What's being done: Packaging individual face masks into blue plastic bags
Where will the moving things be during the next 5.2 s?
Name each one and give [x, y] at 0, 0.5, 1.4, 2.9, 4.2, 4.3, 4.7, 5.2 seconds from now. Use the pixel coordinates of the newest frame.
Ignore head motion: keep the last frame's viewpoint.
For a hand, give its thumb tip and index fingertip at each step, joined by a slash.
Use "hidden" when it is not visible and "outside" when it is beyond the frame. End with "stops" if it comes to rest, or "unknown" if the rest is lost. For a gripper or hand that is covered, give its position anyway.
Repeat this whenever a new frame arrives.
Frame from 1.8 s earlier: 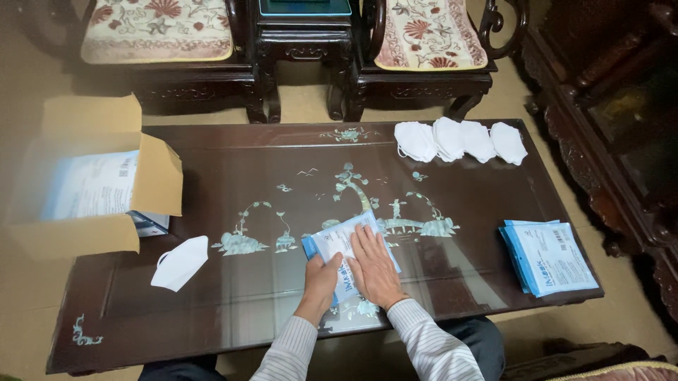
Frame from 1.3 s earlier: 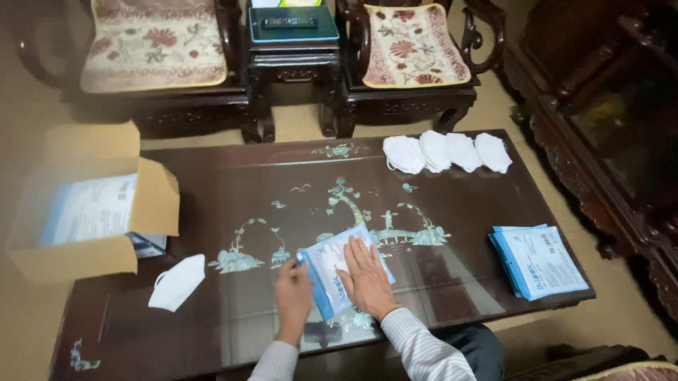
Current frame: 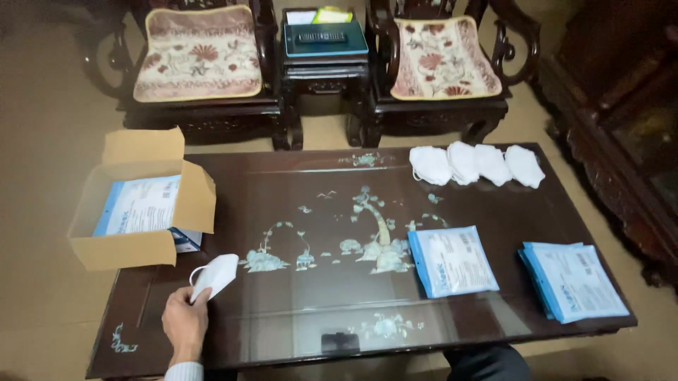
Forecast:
blue plastic mask bag: [453, 261] [453, 261] [453, 261] [455, 262] [360, 275] stops
white folded face mask: [215, 276] [324, 251] [338, 258] [335, 277] hidden hidden hidden hidden
left hand: [209, 288]/[197, 287] [318, 262]/[315, 256] [338, 273]/[338, 274] [335, 267]/[333, 267] [357, 258]/[361, 263] [365, 266]/[358, 268] [361, 267]/[357, 270] [349, 272]/[330, 267]

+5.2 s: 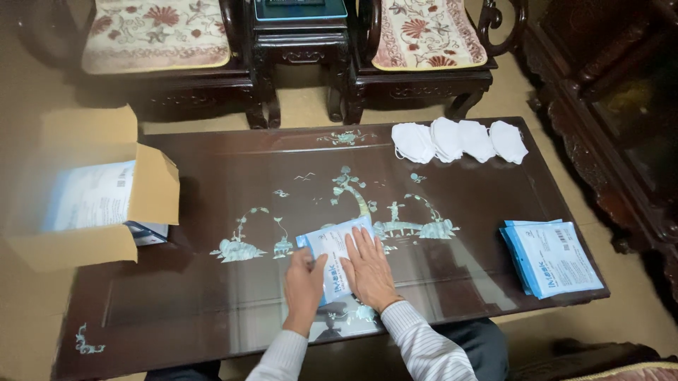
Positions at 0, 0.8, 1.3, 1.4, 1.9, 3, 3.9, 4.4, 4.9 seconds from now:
blue plastic mask bag: [339, 260] [45, 185] [99, 200] [97, 203] [93, 192] stops
stack of white face masks: [413, 142] [413, 142] [413, 142] [413, 142] [413, 142] [391, 167] [215, 251] [183, 259] [183, 267]
left hand: [325, 257]/[306, 252] [3, 198]/[10, 209] [109, 217]/[112, 203] [107, 223]/[114, 215] [273, 256]/[258, 238] [279, 255]/[265, 242] [211, 260]/[204, 250] [179, 273]/[149, 274] [294, 271]/[287, 271]
right hand: [342, 261]/[346, 235] [381, 256]/[396, 239] [378, 253]/[390, 237] [385, 262]/[397, 243] [395, 252]/[411, 233] [394, 167]/[419, 153] [361, 260]/[376, 238] [376, 266]/[392, 244] [364, 251]/[359, 241]

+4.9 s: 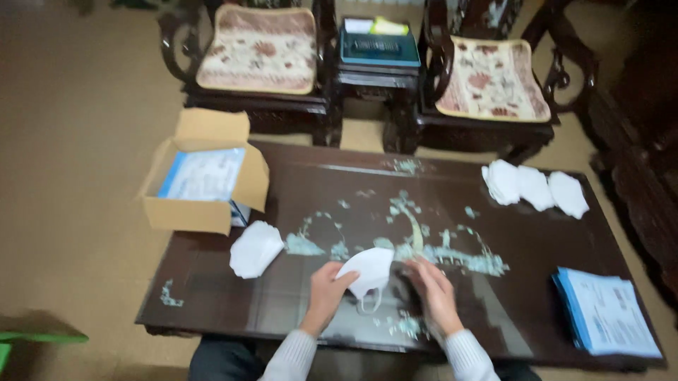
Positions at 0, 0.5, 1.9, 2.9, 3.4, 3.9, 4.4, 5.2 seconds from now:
blue plastic mask bag: [609, 313] [609, 313] [609, 313] [498, 268] [471, 263] [423, 266] [400, 282] [402, 281]
white folded face mask: [367, 270] [377, 259] [370, 274] [376, 279] [376, 279] [388, 289] [376, 279] hidden
left hand: [353, 272]/[346, 271] [372, 266]/[368, 268] [368, 269]/[367, 266] [374, 272]/[375, 270] [378, 269]/[374, 270] [389, 279]/[385, 281] [374, 263]/[385, 273] [388, 278]/[388, 282]
right hand: [419, 266]/[414, 258] [384, 271]/[383, 274] [506, 282]/[518, 273] [477, 278]/[483, 272] [442, 273]/[449, 269] [411, 282]/[413, 287] [401, 275]/[409, 256] [397, 279]/[403, 260]

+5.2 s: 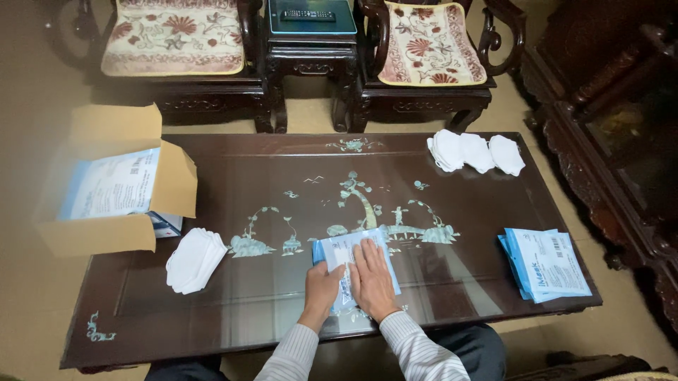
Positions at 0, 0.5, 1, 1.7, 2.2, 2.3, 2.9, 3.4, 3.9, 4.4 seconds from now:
blue plastic mask bag: [357, 268] [356, 271] [407, 255] [434, 249] stops
white folded face mask: hidden hidden hidden hidden hidden [188, 254] [329, 250] [329, 253] [330, 278] [323, 269]
left hand: [342, 267]/[344, 271] [308, 261]/[302, 254] [305, 266]/[304, 261] [189, 273]/[165, 269] [183, 270]/[178, 268] [193, 265]/[194, 262] [325, 259]/[323, 261] [321, 262]/[321, 262] [319, 272]/[323, 266] [324, 258]/[324, 260]
right hand: [352, 267]/[355, 246] [343, 269]/[351, 247] [395, 255]/[403, 237] [423, 248]/[429, 232] [421, 248]/[440, 230] [422, 248]/[441, 229] [334, 256]/[335, 262] [334, 263]/[339, 267] [342, 265]/[338, 262] [376, 244]/[380, 242]

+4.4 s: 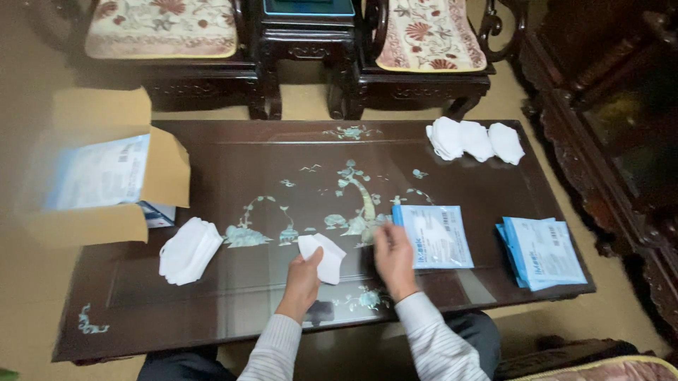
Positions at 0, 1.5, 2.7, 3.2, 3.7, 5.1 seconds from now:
blue plastic mask bag: [432, 236] [357, 255] [357, 255] [359, 256] [429, 241] [434, 241]
left hand: [324, 247]/[324, 249] [348, 241]/[346, 246] [341, 253]/[340, 258] [312, 249]/[306, 248] [299, 253]/[296, 245] [282, 251]/[277, 249]
right hand: [377, 232]/[381, 230] [356, 251]/[362, 229] [351, 255]/[354, 233] [346, 258]/[354, 233] [419, 241]/[423, 222] [368, 235]/[367, 227]

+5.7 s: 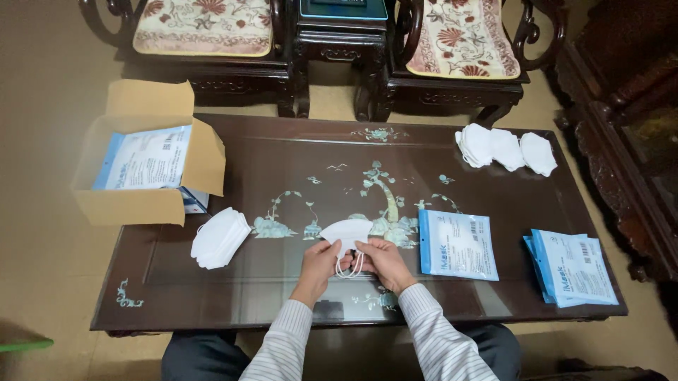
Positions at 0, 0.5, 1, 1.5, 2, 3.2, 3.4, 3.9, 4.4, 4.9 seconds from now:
blue plastic mask bag: [458, 244] [458, 244] [458, 244] [459, 245] [440, 243] [371, 248] [371, 250] [372, 250] [375, 251] [459, 248]
white folded face mask: [346, 235] [347, 237] [349, 257] [344, 251] [351, 254] hidden hidden hidden hidden hidden
left hand: [344, 241]/[343, 245] [348, 245]/[347, 247] [336, 245]/[339, 239] [344, 241]/[341, 240] [349, 244]/[350, 243] [368, 249]/[361, 250] [365, 247]/[358, 248] [356, 252]/[353, 257] [320, 241]/[316, 235] [320, 245]/[320, 240]
right hand: [353, 243]/[353, 249] [355, 246]/[356, 249] [359, 248]/[359, 246] [424, 233]/[434, 226] [413, 254]/[417, 250] [370, 251]/[377, 226] [368, 251]/[375, 226] [366, 252]/[372, 229] [363, 252]/[373, 228] [448, 246]/[458, 230]

